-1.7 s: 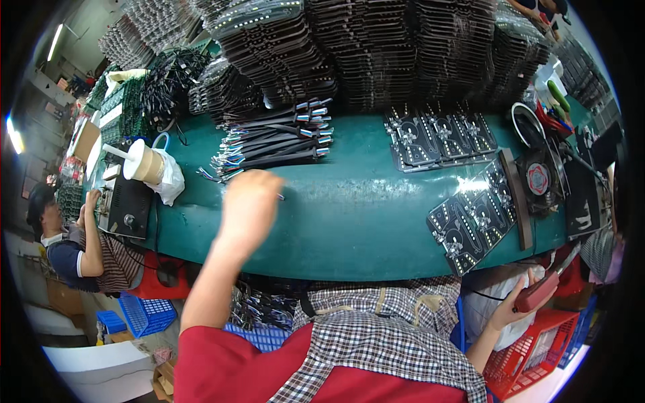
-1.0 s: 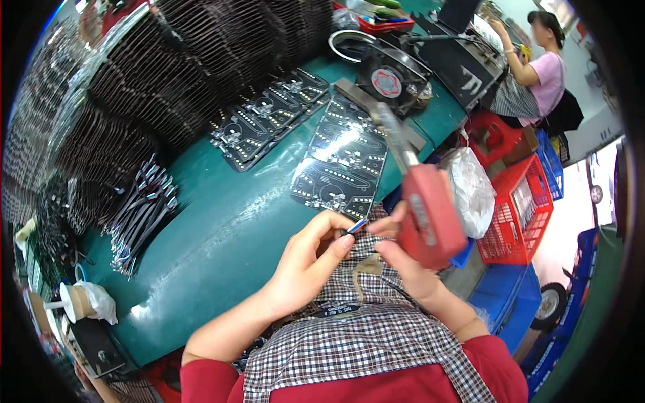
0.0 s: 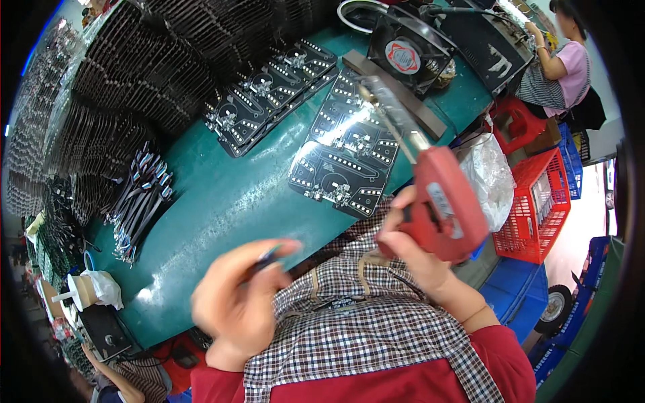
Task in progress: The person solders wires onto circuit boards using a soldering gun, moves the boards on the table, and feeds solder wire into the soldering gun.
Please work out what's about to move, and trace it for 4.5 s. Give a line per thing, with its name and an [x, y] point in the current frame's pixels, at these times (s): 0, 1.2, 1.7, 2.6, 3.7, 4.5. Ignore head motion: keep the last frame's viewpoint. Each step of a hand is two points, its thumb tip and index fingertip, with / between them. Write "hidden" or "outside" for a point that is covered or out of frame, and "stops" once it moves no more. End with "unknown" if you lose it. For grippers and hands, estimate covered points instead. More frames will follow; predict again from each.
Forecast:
red soldering gun: [443, 199] [431, 186] [456, 241] [440, 247] [444, 256] [442, 260]
black cable with colored wire ends: [257, 266] [303, 255] [268, 278] hidden [270, 283] [275, 284]
left hand: [286, 254]/[283, 239] [320, 250]/[319, 226] [326, 231]/[326, 210] unknown
right hand: [385, 239]/[395, 201] [374, 226]/[382, 193] [431, 280]/[434, 218] [418, 277]/[416, 244] [413, 290]/[417, 247] [412, 291]/[418, 248]

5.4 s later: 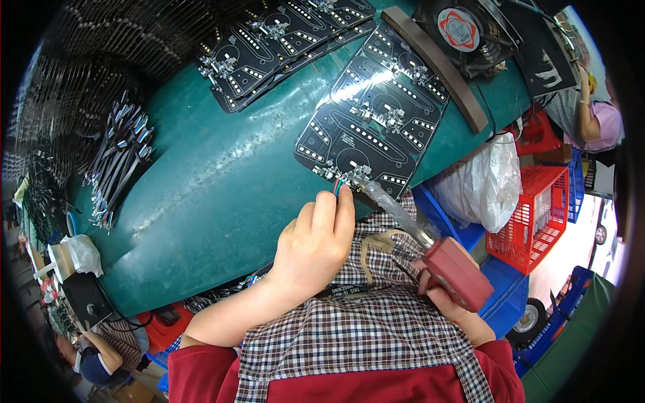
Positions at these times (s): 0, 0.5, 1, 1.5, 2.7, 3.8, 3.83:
red soldering gun: [455, 272] [472, 254] [472, 253] [490, 243] [514, 217] [480, 211] [480, 211]
black cable with colored wire ends: [265, 271] [264, 250] [262, 228] stops
black cable with colored wire ends: hidden hidden [136, 160] [206, 166] [346, 141] [367, 138] [366, 138]
left hand: [327, 223]/[343, 186] [315, 209]/[311, 184] [142, 164]/[137, 148] [218, 179]/[216, 160] [348, 151]/[351, 131] [354, 167]/[362, 141] [353, 168]/[363, 141]
right hand: [415, 295]/[427, 251] [451, 280]/[440, 245] [449, 278]/[438, 245] [454, 268]/[452, 233] [471, 239]/[480, 196] [453, 244]/[450, 190] [453, 243]/[450, 190]

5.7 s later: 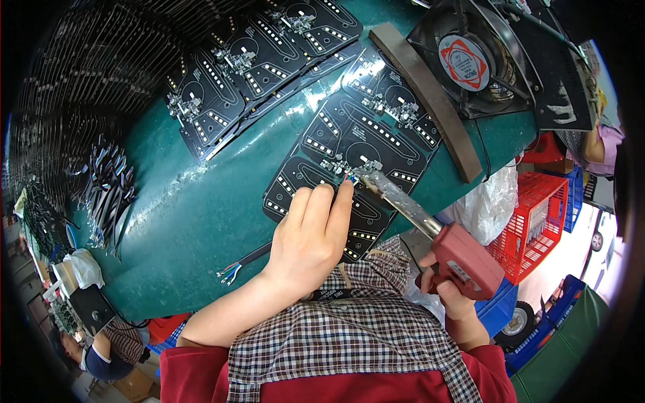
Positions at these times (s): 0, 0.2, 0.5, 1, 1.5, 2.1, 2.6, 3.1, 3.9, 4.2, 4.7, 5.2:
red soldering gun: [465, 259] [479, 248] [489, 238] [484, 218] [497, 221] [509, 233] [516, 241] [510, 242] [483, 225] [469, 249] [454, 229] [399, 160]
black cable with colored wire ends: hidden hidden [353, 180] [267, 267] [275, 276] [276, 278] [273, 280] [273, 281] outside stops
right hand: [434, 289]/[438, 235] [462, 280]/[450, 232] [484, 260]/[462, 218] [480, 249]/[459, 211] [476, 258]/[464, 217] [482, 277]/[470, 238] [485, 297]/[470, 255] [477, 299]/[465, 249] [464, 298]/[442, 225] [456, 292]/[464, 270] [459, 303]/[450, 294] [459, 321]/[451, 307]

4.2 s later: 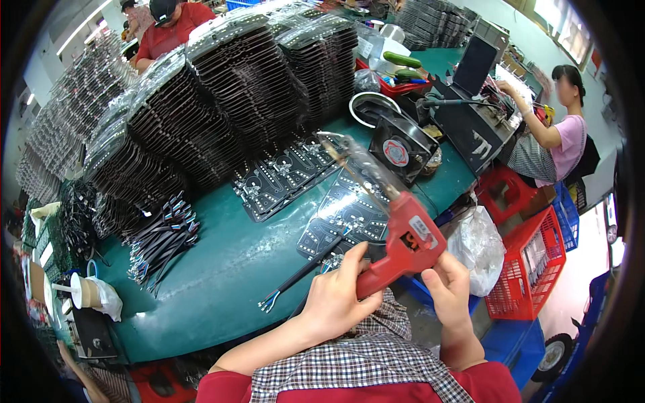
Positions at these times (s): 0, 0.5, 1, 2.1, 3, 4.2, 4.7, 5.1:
red soldering gun: [411, 236] [393, 222] [356, 194] [363, 195] [412, 221] [406, 220] [416, 230] [411, 224]
thin silver solder wire: hidden [416, 259] [409, 257] [411, 261] [425, 271] [427, 272] stops
left hand: [376, 290]/[361, 243] [363, 280]/[353, 217] [353, 241]/[327, 199] [371, 252]/[342, 198] [404, 272]/[378, 216] [405, 266]/[373, 213] [413, 275]/[385, 226] [409, 271]/[379, 220]
right hand: [421, 272]/[422, 259] [422, 272]/[414, 269] [427, 281]/[417, 274] [420, 288]/[419, 272] [428, 278]/[430, 269] [431, 285]/[434, 276] [428, 284]/[454, 237] [429, 287]/[455, 240]

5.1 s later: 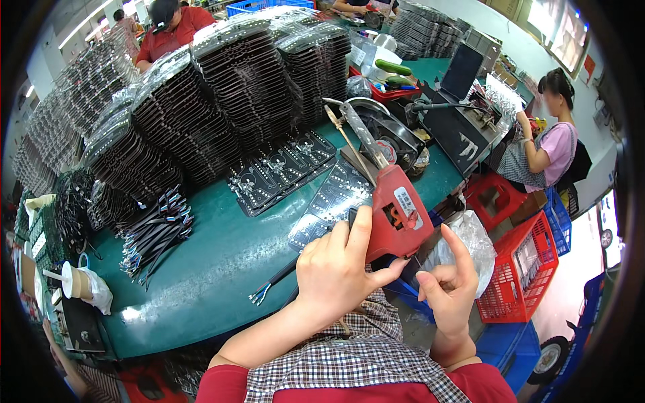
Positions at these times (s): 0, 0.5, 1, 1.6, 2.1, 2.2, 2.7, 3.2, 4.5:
red soldering gun: [397, 212] [392, 210] [387, 208] [348, 188] [337, 183] [337, 183] [298, 169] [292, 168] [275, 204]
thin silver solder wire: [418, 264] [418, 268] [413, 263] [406, 262] [410, 265] [410, 265] [408, 266] [412, 268] [377, 252]
right hand: [418, 274]/[442, 229] [419, 271]/[442, 226] [416, 276]/[437, 227] [424, 294]/[434, 245] [434, 298]/[438, 255] [435, 299]/[438, 258] [449, 300]/[450, 262] [460, 302]/[461, 263] [386, 265]/[386, 261]

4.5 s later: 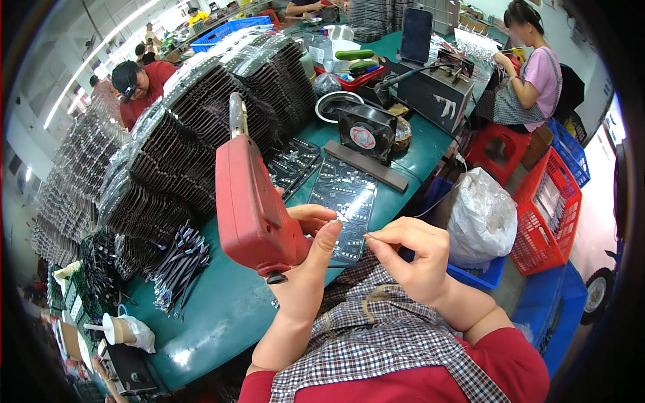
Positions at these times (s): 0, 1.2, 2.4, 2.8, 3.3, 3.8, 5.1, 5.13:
red soldering gun: [252, 212] [247, 239] [227, 249] [227, 256] [216, 249] [216, 263] [100, 261] [89, 262]
thin silver solder wire: [358, 232] [350, 233] [353, 256] [350, 256] [350, 250] [348, 247] [305, 253] [301, 252]
left hand: [336, 221]/[282, 189] [333, 232]/[282, 206] [334, 244]/[263, 204] [331, 246]/[257, 205] [322, 241]/[253, 202] [324, 243]/[247, 213] [166, 231]/[139, 215] [145, 231]/[131, 221]
right hand: [375, 243]/[372, 238] [355, 261]/[361, 235] [365, 267]/[362, 275] [370, 263]/[365, 266] [363, 252]/[370, 257] [364, 260]/[360, 244] [405, 260]/[403, 263] [409, 257]/[406, 258]

